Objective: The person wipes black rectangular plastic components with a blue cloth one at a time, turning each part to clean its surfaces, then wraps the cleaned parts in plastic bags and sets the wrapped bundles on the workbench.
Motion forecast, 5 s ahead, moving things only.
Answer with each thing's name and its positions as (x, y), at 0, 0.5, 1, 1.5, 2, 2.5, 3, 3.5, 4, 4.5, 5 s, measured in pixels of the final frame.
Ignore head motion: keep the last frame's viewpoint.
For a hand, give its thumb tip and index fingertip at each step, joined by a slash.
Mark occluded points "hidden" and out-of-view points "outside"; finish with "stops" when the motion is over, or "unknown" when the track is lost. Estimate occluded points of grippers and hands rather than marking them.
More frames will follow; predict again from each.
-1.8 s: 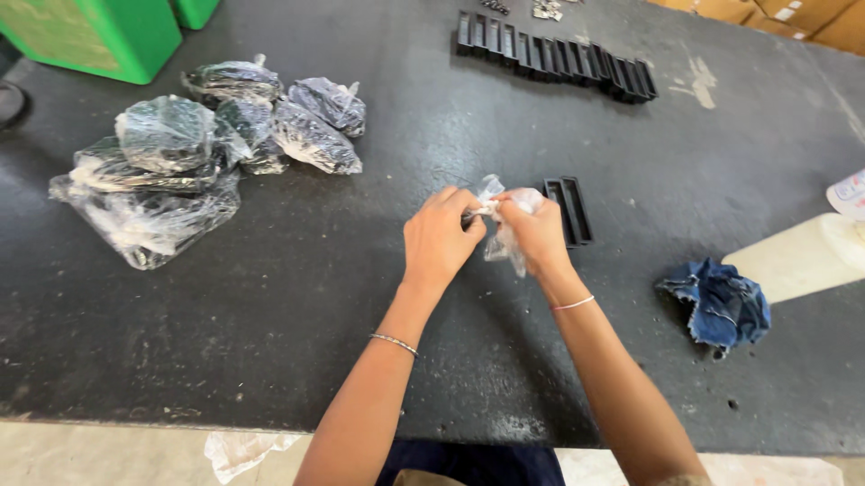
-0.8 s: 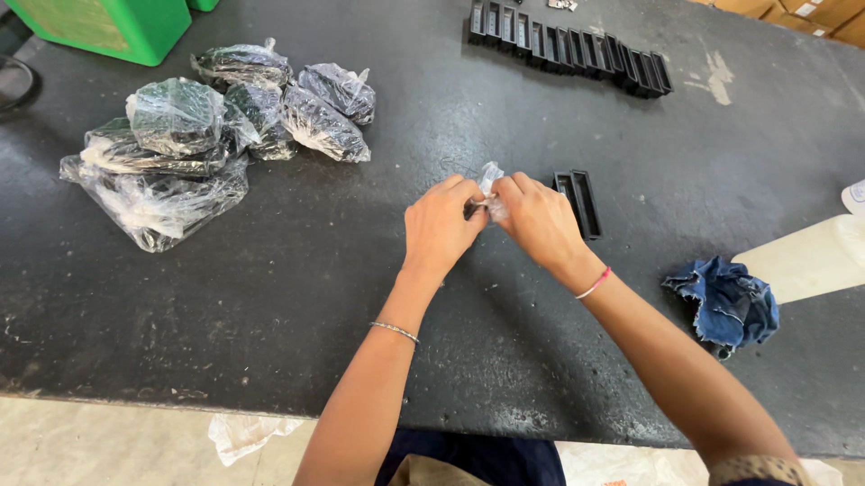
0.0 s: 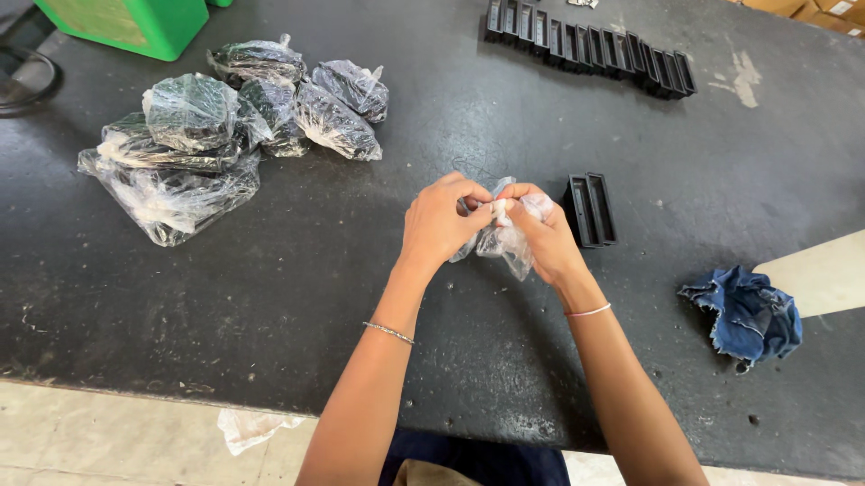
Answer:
knotted clear plastic bag of black parts: (484, 224) (487, 218) (480, 207) (467, 219) (475, 207) (474, 209) (477, 217) (482, 215) (486, 219) (492, 218) (497, 220)
crumpled empty clear plastic bag: (526, 224) (527, 218) (518, 244) (505, 212) (506, 206) (510, 199) (506, 210) (512, 206) (509, 190) (522, 178) (537, 184)
left hand: (494, 208)/(487, 203) (490, 207)/(487, 205) (466, 190)/(462, 188) (466, 206)/(462, 194) (470, 194)/(464, 184) (473, 198)/(467, 184) (474, 204)/(476, 192) (469, 199)/(475, 193) (468, 207)/(474, 198) (468, 213)/(475, 203) (487, 218)/(479, 201)
right hand: (508, 202)/(501, 198) (510, 209)/(507, 199) (499, 228)/(495, 219) (492, 207)/(485, 190) (484, 201)/(493, 192) (497, 191)/(500, 189) (479, 219)/(491, 191) (484, 209)/(493, 189) (488, 189)/(488, 178) (499, 172)/(496, 179) (512, 177)/(508, 184)

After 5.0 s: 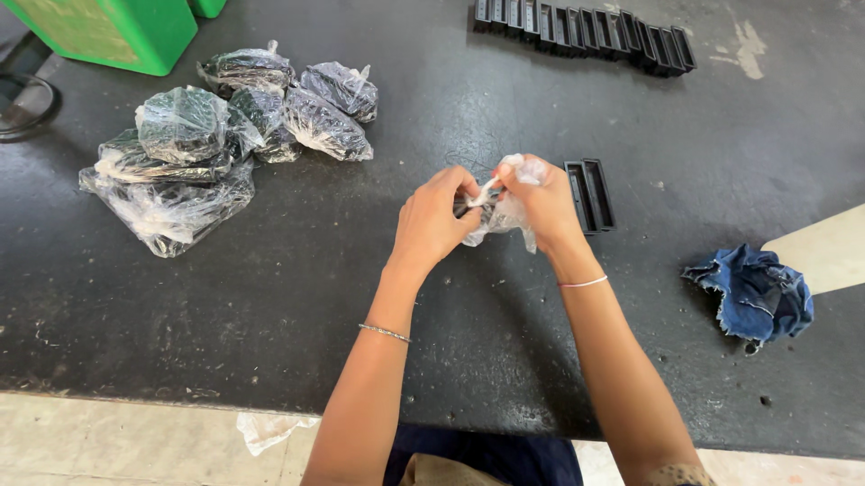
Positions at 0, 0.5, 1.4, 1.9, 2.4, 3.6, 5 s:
knotted clear plastic bag of black parts: (489, 212) (480, 206) (469, 211) (475, 216) (477, 213) (476, 211) (455, 206)
crumpled empty clear plastic bag: (528, 173) (545, 176) (479, 209) (507, 203) (507, 213) stops
left hand: (479, 210)/(469, 194) (464, 202)/(464, 189) (459, 206)/(460, 194) (472, 218)/(467, 198) (467, 204)/(462, 190) (457, 188)/(464, 181) (446, 167)/(448, 170)
right hand: (502, 167)/(499, 174) (509, 168)/(522, 161) (472, 210)/(480, 194) (486, 202)/(485, 184) (483, 216)/(490, 193) (483, 211)/(491, 194) (488, 209)/(490, 192)

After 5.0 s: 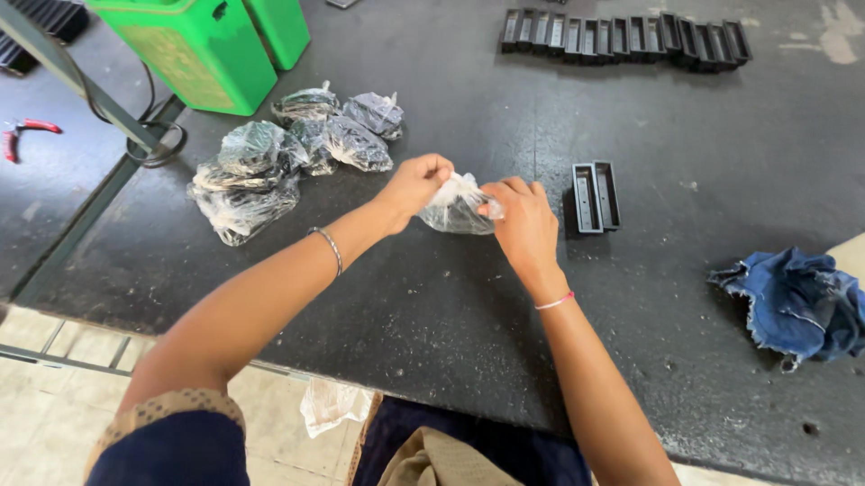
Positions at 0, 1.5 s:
left hand: (453, 173)/(456, 176) (450, 200)/(453, 184)

